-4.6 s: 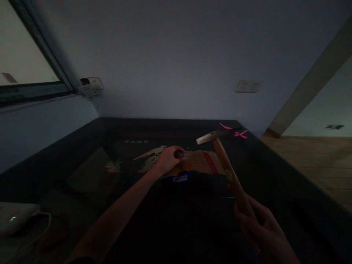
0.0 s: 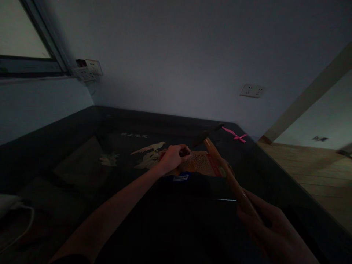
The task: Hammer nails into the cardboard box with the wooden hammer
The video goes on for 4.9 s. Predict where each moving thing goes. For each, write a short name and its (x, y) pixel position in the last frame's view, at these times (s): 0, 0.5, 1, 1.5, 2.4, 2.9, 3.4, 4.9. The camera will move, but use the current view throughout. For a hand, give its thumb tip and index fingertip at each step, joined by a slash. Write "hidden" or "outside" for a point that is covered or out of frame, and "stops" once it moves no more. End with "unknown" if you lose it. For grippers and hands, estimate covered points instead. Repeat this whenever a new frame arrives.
wooden-handled hammer: (226, 169) (222, 171) (218, 176) (221, 173) (222, 173) (219, 178) (242, 178) (219, 176)
left hand: (189, 156)/(190, 155) (188, 157)/(190, 155) (188, 157)/(189, 154) (188, 157)/(189, 155) (188, 157)/(190, 155) (189, 157)/(189, 155) (175, 135)/(176, 136) (187, 157)/(186, 155)
right hand: (234, 207)/(228, 188) (231, 208)/(226, 191) (228, 208)/(222, 191) (229, 209)/(224, 191) (229, 208)/(224, 190) (226, 211)/(221, 191) (256, 231)/(248, 204) (231, 211)/(220, 188)

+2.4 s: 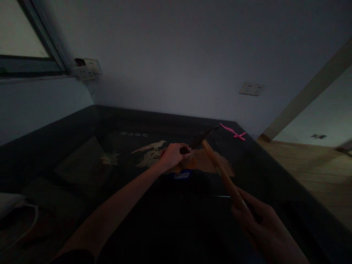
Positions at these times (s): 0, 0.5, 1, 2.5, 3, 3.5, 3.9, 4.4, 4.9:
wooden-handled hammer: (222, 169) (219, 175) (242, 174) (219, 172) (228, 169) (224, 172) (223, 172) (222, 172) (218, 179)
left hand: (189, 155)/(190, 153) (189, 155)/(190, 153) (175, 133)/(177, 134) (188, 155)/(187, 153) stops
right hand: (230, 203)/(224, 186) (227, 206)/(222, 188) (256, 224)/(247, 200) (232, 205)/(220, 184) (238, 204)/(230, 180) (232, 208)/(223, 182) (233, 209)/(222, 183) (232, 209)/(223, 185) (230, 210)/(221, 187)

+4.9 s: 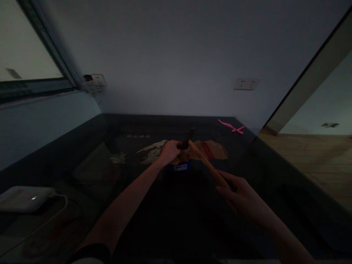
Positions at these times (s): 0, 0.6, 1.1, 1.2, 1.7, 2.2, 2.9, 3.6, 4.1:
wooden-handled hammer: (208, 164) (225, 175) (227, 177) stops
left hand: (185, 149)/(185, 148) (181, 151)/(182, 146) (181, 149)/(181, 149) (182, 149)/(181, 149) (181, 149)/(181, 149) (181, 149)/(181, 149) (177, 151)/(176, 143) (177, 149)/(176, 148) (176, 150)/(175, 146)
right hand: (216, 186)/(211, 171) (231, 205)/(226, 193) (233, 210)/(227, 199) stops

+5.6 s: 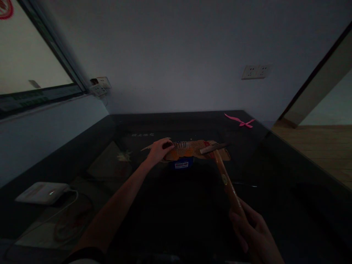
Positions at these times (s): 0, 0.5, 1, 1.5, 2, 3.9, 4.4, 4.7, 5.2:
wooden-handled hammer: (225, 177) (225, 178) (225, 178) (225, 177) (225, 178) hidden hidden hidden (254, 185)
nail-studded cardboard box with blue base: (190, 153) (190, 152) (190, 153) (190, 152) (190, 152) (191, 153) (226, 146) (238, 143) (236, 143)
left hand: (173, 146)/(173, 146) (173, 146)/(173, 145) (172, 146)/(171, 146) (172, 147)/(172, 146) (172, 146)/(172, 146) (176, 165)/(171, 152) (211, 155)/(205, 143) (224, 152)/(217, 139) (200, 158)/(202, 152)

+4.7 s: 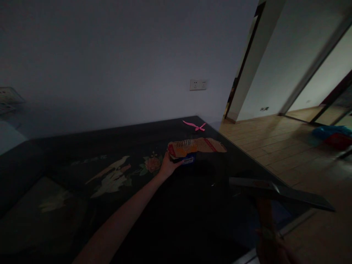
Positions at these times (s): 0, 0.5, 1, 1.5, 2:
wooden-handled hammer: hidden (207, 189) (189, 176) (187, 173) (187, 173)
left hand: (182, 161)/(175, 149) (158, 176)/(161, 167) (164, 189)/(168, 174) (166, 191)/(171, 178) (166, 192)/(171, 178)

